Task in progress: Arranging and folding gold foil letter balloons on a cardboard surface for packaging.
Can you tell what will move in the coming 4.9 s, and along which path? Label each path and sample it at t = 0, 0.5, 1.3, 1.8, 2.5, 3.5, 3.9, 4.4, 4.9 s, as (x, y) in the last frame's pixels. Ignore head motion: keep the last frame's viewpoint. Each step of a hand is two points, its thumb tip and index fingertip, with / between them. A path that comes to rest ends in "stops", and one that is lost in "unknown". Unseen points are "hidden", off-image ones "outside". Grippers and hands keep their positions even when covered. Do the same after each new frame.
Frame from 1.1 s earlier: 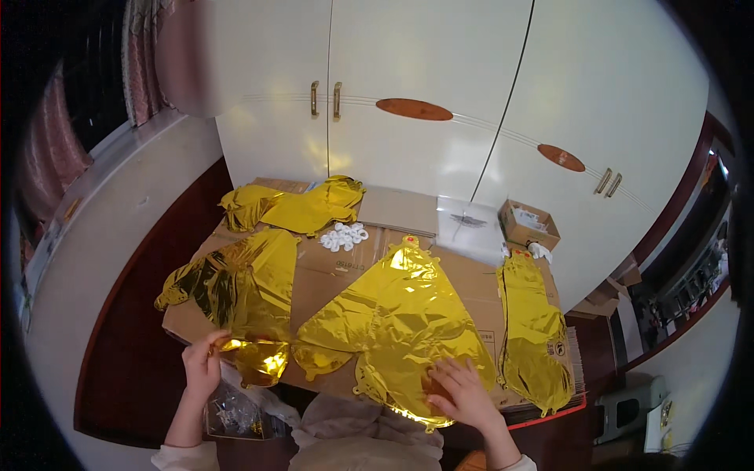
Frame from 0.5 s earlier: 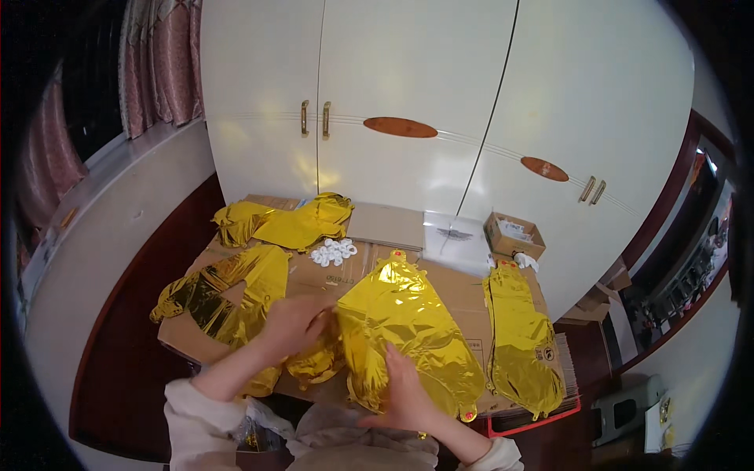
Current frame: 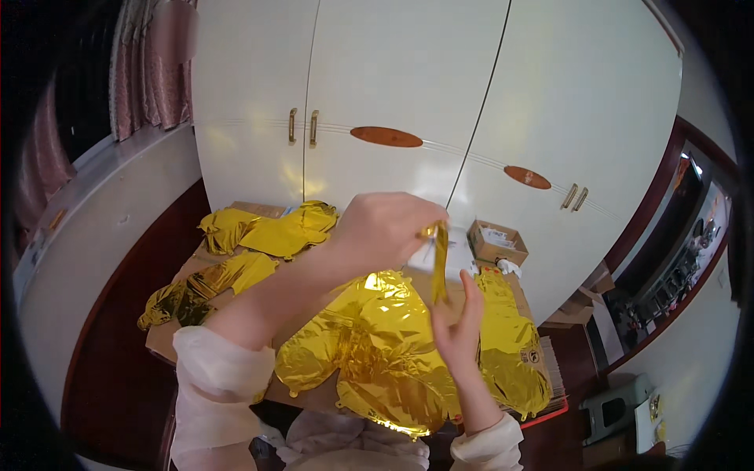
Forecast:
left hand: (422, 228)/(438, 216) (345, 370)/(357, 365) (346, 392)/(360, 376) (356, 414)/(360, 381) (370, 382)/(373, 353) (385, 346)/(394, 316) (378, 343)/(393, 316) stops
right hand: (423, 312)/(458, 279) (424, 409)/(418, 399) (420, 430)/(416, 422) (424, 426)/(421, 418) (424, 427)/(419, 419) (426, 428)/(422, 419) (426, 429)/(421, 421) (433, 366)/(438, 355) (414, 333)/(428, 319)

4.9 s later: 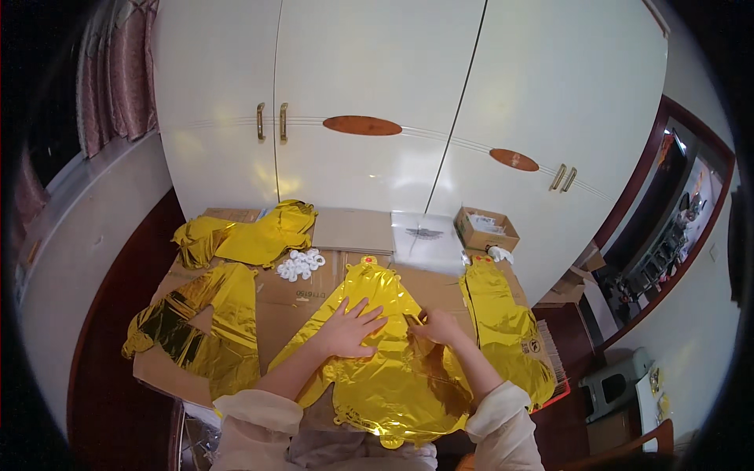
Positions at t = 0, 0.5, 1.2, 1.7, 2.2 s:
left hand: (373, 350)/(384, 318) (373, 351)/(384, 318) (370, 353)/(360, 333) (373, 331)/(381, 315) (389, 364)/(398, 345)
right hand: (410, 333)/(423, 316) (418, 356)/(412, 343) (398, 352)/(396, 325) (397, 359)/(395, 313) (398, 359)/(397, 313)

